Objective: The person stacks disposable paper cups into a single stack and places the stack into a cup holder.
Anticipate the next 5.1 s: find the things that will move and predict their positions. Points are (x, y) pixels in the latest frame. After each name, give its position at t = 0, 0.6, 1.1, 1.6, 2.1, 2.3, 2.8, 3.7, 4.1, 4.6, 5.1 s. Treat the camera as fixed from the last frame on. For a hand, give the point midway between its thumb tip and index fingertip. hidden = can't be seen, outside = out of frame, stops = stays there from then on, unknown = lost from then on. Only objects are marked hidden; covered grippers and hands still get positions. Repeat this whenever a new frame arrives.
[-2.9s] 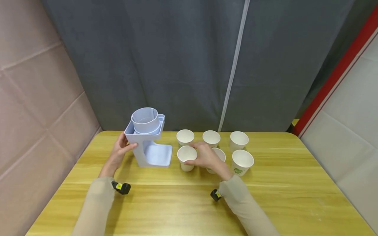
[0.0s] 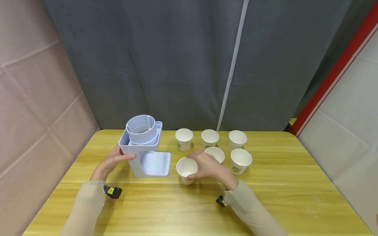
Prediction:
left hand: (133, 146) (130, 147) (123, 156) (121, 166) (124, 174) (126, 177) (139, 180) (166, 175) (173, 171) (180, 169) (183, 171)
right hand: (186, 170) (186, 168) (195, 161) (203, 157) (209, 157) (214, 156) (225, 154) (241, 154) (244, 157) (244, 160) (242, 160)

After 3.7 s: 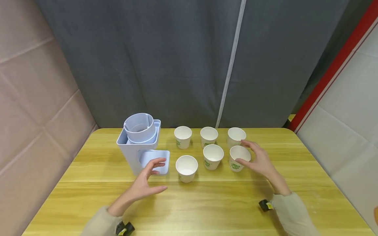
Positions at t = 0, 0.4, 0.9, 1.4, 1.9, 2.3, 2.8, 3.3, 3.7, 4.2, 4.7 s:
white paper cup with green logo: (239, 158) (239, 158) (239, 158) (239, 158) (238, 158) (238, 157) (239, 157) (241, 156) (243, 153) (245, 150) (246, 146)
left hand: (165, 174) (172, 170) (180, 168) (183, 169) (184, 170) stops
right hand: (241, 152) (243, 154) (243, 157) (241, 158) (241, 157) (241, 157) (241, 157) (242, 155) (245, 153) (248, 149) (249, 145)

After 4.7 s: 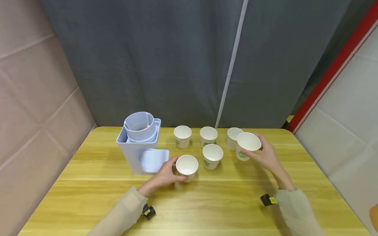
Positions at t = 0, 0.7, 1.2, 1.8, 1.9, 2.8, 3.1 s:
white paper cup with green logo: (247, 146) (240, 142) (231, 140) (221, 138) (219, 138) (203, 140) (199, 142)
right hand: (248, 145) (241, 140) (231, 138) (220, 136) (219, 137) (202, 139) (197, 141)

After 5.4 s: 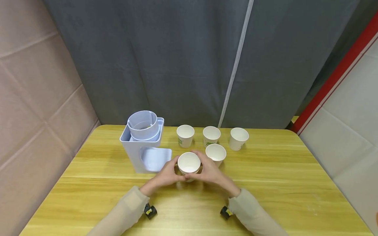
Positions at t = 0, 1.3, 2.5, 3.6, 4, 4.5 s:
right hand: (187, 165) (191, 160) (213, 150) (221, 154) (219, 156) (217, 155)

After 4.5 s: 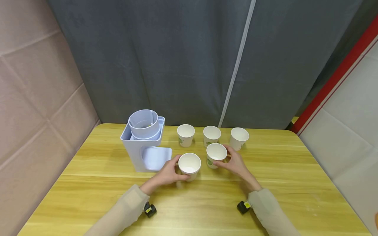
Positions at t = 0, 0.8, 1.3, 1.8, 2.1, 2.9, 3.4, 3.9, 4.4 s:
white paper cup with green logo: (216, 155) (215, 155) (213, 154) (213, 154) (213, 154) (220, 150) (228, 145) (231, 138) (226, 132)
right hand: (217, 155) (216, 155) (214, 154) (213, 152) (213, 152) (220, 147) (229, 143) (232, 135) (226, 128)

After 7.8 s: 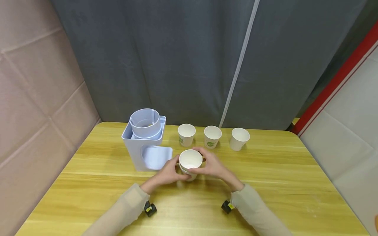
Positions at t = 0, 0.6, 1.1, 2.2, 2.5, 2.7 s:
right hand: (189, 161) (189, 163) (198, 157) (236, 150) (242, 147) (245, 144)

